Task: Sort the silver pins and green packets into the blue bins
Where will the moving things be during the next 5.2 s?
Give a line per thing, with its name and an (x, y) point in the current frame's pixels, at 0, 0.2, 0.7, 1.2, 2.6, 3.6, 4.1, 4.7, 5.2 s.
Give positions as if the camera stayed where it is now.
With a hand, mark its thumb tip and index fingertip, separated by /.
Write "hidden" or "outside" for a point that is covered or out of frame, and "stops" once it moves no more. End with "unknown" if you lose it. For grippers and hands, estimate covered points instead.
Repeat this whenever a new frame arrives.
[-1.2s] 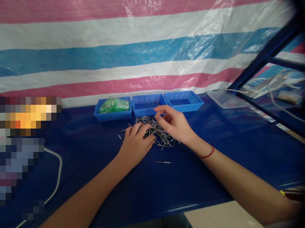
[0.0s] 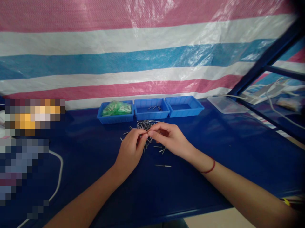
silver pin: (147, 132) (148, 132) (147, 133) (160, 109) hidden hidden hidden hidden hidden
silver pin: hidden hidden hidden hidden hidden (148, 131) (148, 134) (153, 118) hidden
left hand: (146, 136)/(147, 136) (148, 137)/(149, 137) (147, 136)/(146, 137) (143, 138)/(148, 138) (147, 145)/(148, 144) (148, 136)/(149, 134) (150, 137)/(151, 137) (147, 135)/(147, 132) (148, 141)/(153, 139)
right hand: (149, 134)/(149, 135) (149, 134)/(149, 134) (151, 135)/(148, 136) (163, 109)/(160, 113) (158, 123)/(154, 126) (150, 133)/(148, 133) (153, 135)/(145, 133) (157, 120)/(153, 123) (161, 114)/(158, 115)

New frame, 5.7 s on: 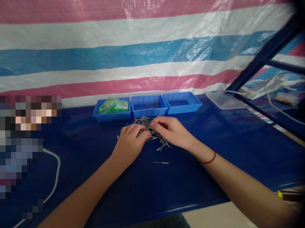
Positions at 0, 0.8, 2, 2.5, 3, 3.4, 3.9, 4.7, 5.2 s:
silver pin: hidden hidden hidden hidden hidden hidden (144, 132) (144, 133) (155, 104)
left hand: (148, 138)/(149, 137) (141, 133)/(142, 132) (160, 153)/(162, 150) (153, 145)/(156, 142) (151, 144)/(151, 143) (150, 143)/(148, 143) (145, 136)/(143, 135) (142, 135)/(144, 136) (145, 141)/(147, 140)
right hand: (152, 125)/(152, 131) (146, 136)/(146, 135) (158, 112)/(159, 106) (157, 118)/(156, 112) (155, 120)/(155, 114) (153, 124)/(151, 122) (145, 134)/(145, 138) (145, 138)/(144, 136) (156, 108)/(155, 104)

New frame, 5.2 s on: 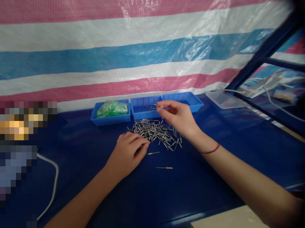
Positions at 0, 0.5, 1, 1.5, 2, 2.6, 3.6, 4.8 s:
pile of silver pins: (152, 132) (152, 132) (152, 132) (152, 132) (152, 132) (152, 132) (149, 135) (151, 140)
left hand: (147, 145)/(149, 144) (144, 147)/(148, 145) (143, 146)/(146, 145) (143, 145)/(147, 142) (142, 140)/(145, 141) (143, 140)/(143, 140) (150, 146)/(146, 128) (158, 152)/(153, 130)
right hand: (157, 110)/(156, 106) (156, 128)/(152, 129) (156, 135)/(153, 132) (154, 131)/(152, 133) (148, 140)/(149, 137) (151, 137)/(146, 139) (155, 148)/(154, 125) (158, 143)/(158, 146)

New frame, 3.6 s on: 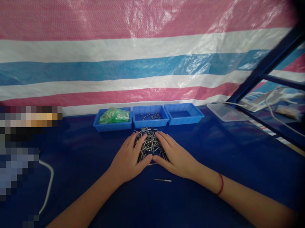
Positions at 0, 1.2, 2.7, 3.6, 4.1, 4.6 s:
pile of silver pins: (150, 144) (152, 150) (148, 159) stops
silver pin: hidden hidden hidden hidden (156, 139) (148, 146)
left hand: (150, 156)/(146, 137) (158, 163)/(153, 139) (146, 148)/(149, 146) (143, 153)/(149, 151) (147, 153)/(149, 145) (142, 149)/(143, 147)
right hand: (155, 158)/(155, 134) (158, 153)/(158, 157) (153, 144)/(157, 145) (161, 146)/(154, 146) (156, 142)/(155, 141) (147, 151)/(149, 151)

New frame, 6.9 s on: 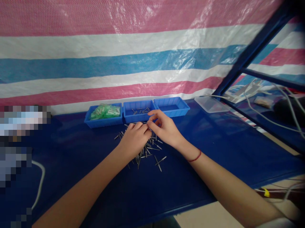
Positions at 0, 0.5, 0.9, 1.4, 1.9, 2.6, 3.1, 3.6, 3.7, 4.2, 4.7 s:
silver pin: hidden (136, 132) (136, 133) (137, 125) hidden hidden hidden hidden hidden hidden hidden
silver pin: hidden hidden hidden hidden hidden (151, 128) (142, 131) (140, 131) (139, 131) (140, 118) hidden
left hand: (148, 135)/(148, 135) (135, 135)/(135, 130) (134, 135)/(135, 133) (135, 135)/(136, 129) (145, 139)/(147, 138) (149, 131)/(149, 133) (140, 135)/(141, 135) (138, 135)/(138, 134) (137, 135)/(137, 134) (137, 134)/(136, 128) (138, 140)/(142, 138)
right hand: (150, 123)/(147, 116) (137, 137)/(136, 142) (138, 135)/(137, 137) (141, 125)/(141, 124) (152, 118)/(150, 111) (158, 121)/(154, 120) (143, 130)/(146, 133) (144, 133)/(140, 132) (144, 132)/(140, 132) (144, 120)/(141, 123) (148, 121)/(146, 123)

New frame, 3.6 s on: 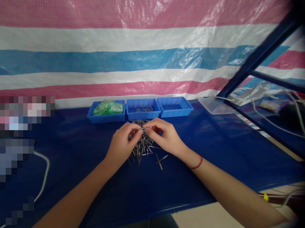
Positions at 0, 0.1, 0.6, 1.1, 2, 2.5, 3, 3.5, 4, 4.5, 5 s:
silver pin: (142, 129) (142, 128) (144, 115) hidden hidden hidden hidden hidden hidden hidden hidden
silver pin: hidden hidden hidden hidden hidden hidden (143, 128) (144, 128) (145, 106) hidden hidden
left hand: (141, 132)/(141, 132) (140, 132)/(139, 131) (140, 131)/(138, 125) (140, 138)/(144, 136) (140, 130)/(140, 132) (142, 132)/(143, 127) (144, 133)/(142, 133) (141, 133)/(140, 132) (139, 134)/(140, 122) (144, 139)/(146, 132) (143, 136)/(143, 134)
right hand: (146, 130)/(143, 130) (147, 130)/(143, 129) (147, 117)/(144, 120) (151, 118)/(149, 121) (150, 126)/(147, 128) (145, 134)/(144, 138) (144, 130)/(146, 132) (146, 131)/(144, 129) (147, 105)/(147, 107) (152, 120)/(151, 119) (148, 126)/(145, 127)

